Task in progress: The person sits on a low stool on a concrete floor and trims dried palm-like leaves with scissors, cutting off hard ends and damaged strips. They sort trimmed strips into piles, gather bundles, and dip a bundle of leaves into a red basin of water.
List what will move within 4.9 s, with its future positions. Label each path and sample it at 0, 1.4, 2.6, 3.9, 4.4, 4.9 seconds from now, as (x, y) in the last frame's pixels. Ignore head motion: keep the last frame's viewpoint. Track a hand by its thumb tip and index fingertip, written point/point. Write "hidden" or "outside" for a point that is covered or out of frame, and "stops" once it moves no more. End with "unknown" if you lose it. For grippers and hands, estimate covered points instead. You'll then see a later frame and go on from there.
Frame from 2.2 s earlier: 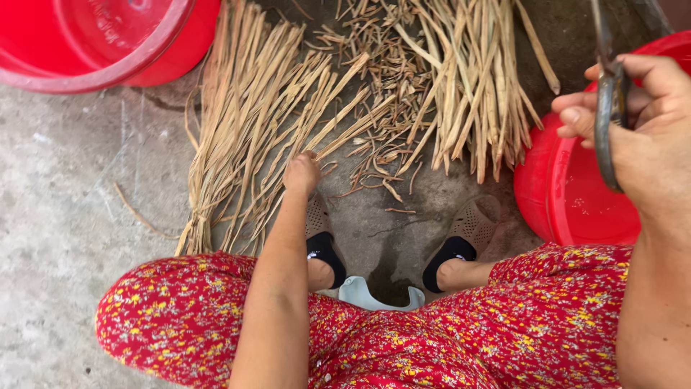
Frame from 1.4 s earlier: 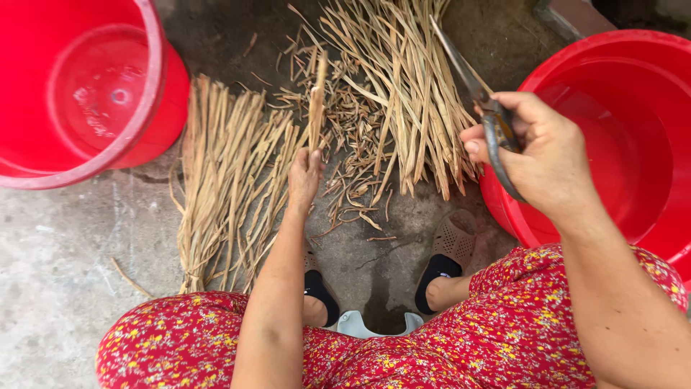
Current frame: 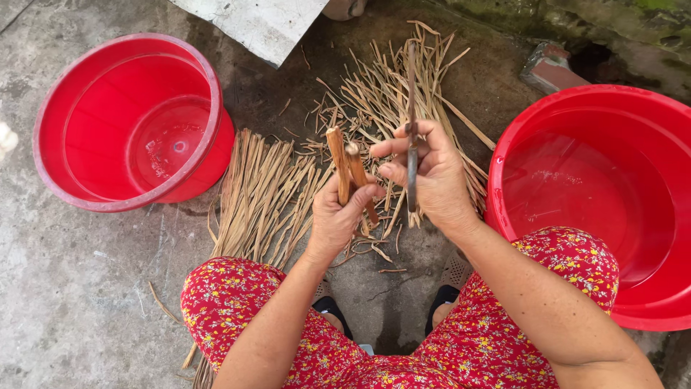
metal scissors: (412, 140) (368, 177) (392, 152) (384, 159) (391, 157) (396, 148)
pair of dried leaf stalks: (352, 184) (343, 198) (369, 207) (371, 214) (370, 220) (357, 203)
left hand: (370, 187)/(371, 178) (345, 176)/(352, 174) (384, 200)/(385, 193) (367, 193)/(370, 195) (371, 198)/(377, 194) (353, 183)/(354, 180)
right hand: (385, 168)/(401, 134) (356, 219)/(371, 162) (372, 179)/(380, 148) (371, 191)/(379, 150) (377, 187)/(377, 150) (378, 180)/(383, 139)

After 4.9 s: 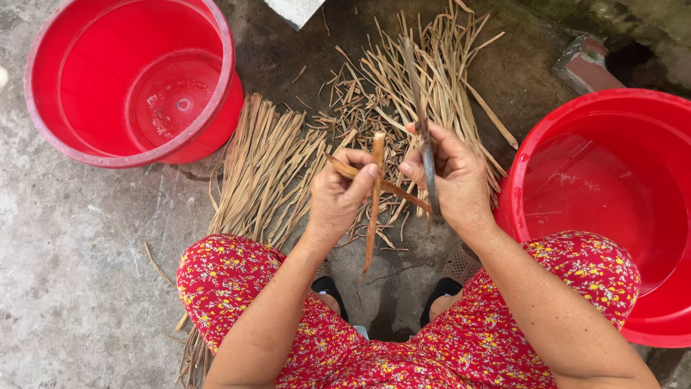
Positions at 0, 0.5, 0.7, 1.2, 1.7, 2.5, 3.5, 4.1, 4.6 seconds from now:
metal scissors: (424, 135) (390, 175) (389, 174) (399, 161) (462, 122) (379, 280) (399, 189) (393, 185) (401, 178)
pair of dried leaf stalks: (374, 189) (363, 186) (363, 185) (358, 185) (415, 152) (301, 195) (333, 178) (319, 171) (342, 183)
left hand: (372, 167)/(373, 164) (353, 158)/(359, 154) (352, 159)/(357, 155) (353, 158)/(356, 157) (366, 166)/(378, 170) (273, 139)/(286, 123) (339, 168)/(349, 166) (316, 163)/(333, 161) (344, 178)/(357, 180)
right hand: (401, 167)/(411, 124) (372, 208)/(387, 155) (371, 210)/(388, 157) (377, 197)/(392, 151) (422, 140)/(441, 116) (386, 299)/(366, 288) (387, 220)/(393, 176) (387, 216)/(388, 189) (389, 202)/(388, 180)

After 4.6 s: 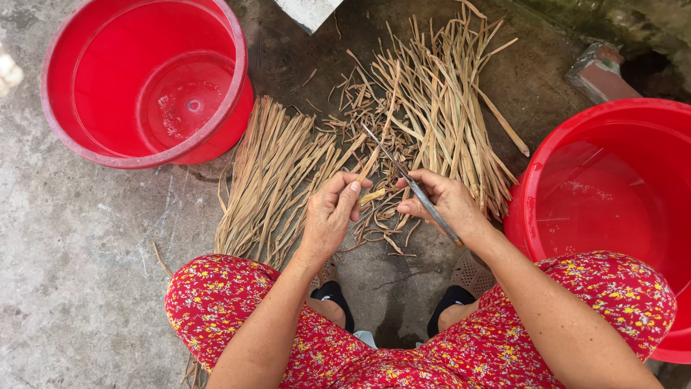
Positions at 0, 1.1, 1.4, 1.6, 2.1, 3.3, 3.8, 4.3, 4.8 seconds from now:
metal scissors: (412, 185) (451, 111) (493, 101) (492, 118) (502, 158) (399, 138) (361, 189) (400, 182) (392, 186)
pair of dried leaf stalks: (354, 189) (439, 111) (442, 151) (442, 151) hidden hidden hidden hidden hidden
pair of dried leaf stalks with a bent tip: hidden hidden hidden (322, 202) (318, 217) (371, 147) (347, 202) stops
left hand: (355, 184)/(368, 186) (245, 145)/(263, 129) (262, 155)/(258, 150) (298, 175)/(294, 172) (321, 223)/(306, 214) (356, 208)/(353, 206) (355, 189)/(344, 165) (332, 164)/(344, 155) (347, 169)/(346, 165)
right hand: (400, 208)/(399, 186) (446, 135)/(457, 111) (475, 114)/(493, 87) (470, 133)/(486, 107) (483, 184)/(496, 150) (376, 156)/(388, 137) (347, 212)/(355, 183) (379, 202)/(382, 188) (376, 221)/(384, 176)

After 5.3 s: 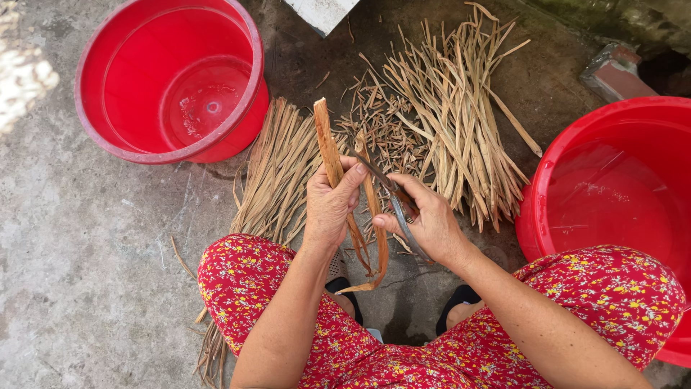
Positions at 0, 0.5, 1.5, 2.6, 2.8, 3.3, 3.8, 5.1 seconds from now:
metal scissors: (393, 191) (412, 176) (466, 142) (422, 161) (397, 179) (390, 183) (392, 189) (447, 177)
pair of dried leaf stalks with a bent tip: (356, 200) (359, 200) (394, 208) (374, 216) (368, 211) (367, 212) (368, 212) (381, 197)
left hand: (360, 169)/(359, 167) (363, 168)/(367, 168) (375, 173)/(382, 178) (378, 179)/(377, 176) (365, 172)/(363, 170) (359, 171)/(358, 169) (360, 170)/(362, 167) (346, 160)/(368, 154)
right hand: (375, 224)/(390, 179) (388, 201)/(397, 174) (429, 174)/(434, 145) (397, 198)/(419, 150) (381, 219)/(402, 165) (375, 226)/(399, 175) (379, 219)/(392, 180) (408, 217)/(416, 187)

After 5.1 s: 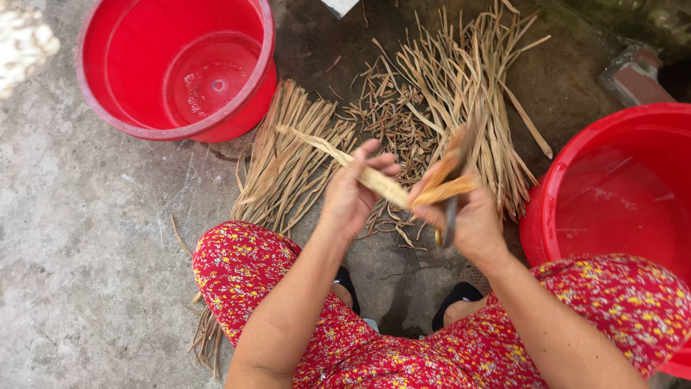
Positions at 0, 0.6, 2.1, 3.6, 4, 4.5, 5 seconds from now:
metal scissors: (459, 173) (386, 269) (408, 202) (406, 211) (413, 204) (427, 179) (412, 187)
pair of dried leaf stalks with a bent tip: (389, 189) (306, 189) (340, 175) (342, 180) (332, 177) (338, 181) (321, 173)
left hand: (355, 149)/(377, 144) (282, 143)/(299, 132) (346, 156)/(353, 143) (361, 168)/(358, 166) (349, 160)/(346, 157) (360, 170)/(359, 163) (345, 156)/(353, 151)
right hand: (415, 211)/(426, 181) (396, 292)/(388, 265) (397, 228)/(397, 201) (391, 231)/(393, 214) (397, 220)/(400, 209) (416, 198)/(414, 187) (389, 216)/(398, 186)

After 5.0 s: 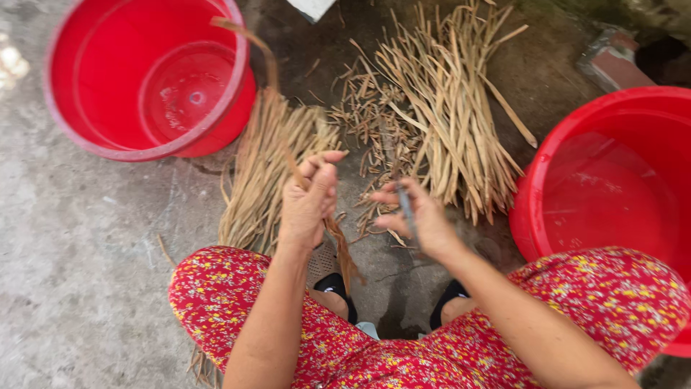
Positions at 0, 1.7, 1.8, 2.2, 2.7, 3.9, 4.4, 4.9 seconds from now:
metal scissors: (399, 189) hidden hidden (552, 149) (400, 152) (373, 206) (443, 149) (473, 135)
small bunch of long dried leaf stalks: hidden (291, 241) (291, 241) (297, 243) (264, 194) (322, 146) (345, 154) (377, 177)
left hand: (328, 165)/(336, 159) (296, 249)/(275, 239) (297, 245)/(280, 236) (296, 249)/(292, 241) (269, 196)/(270, 192) (309, 95)/(317, 74) (359, 132)/(365, 118) (400, 170)/(408, 162)

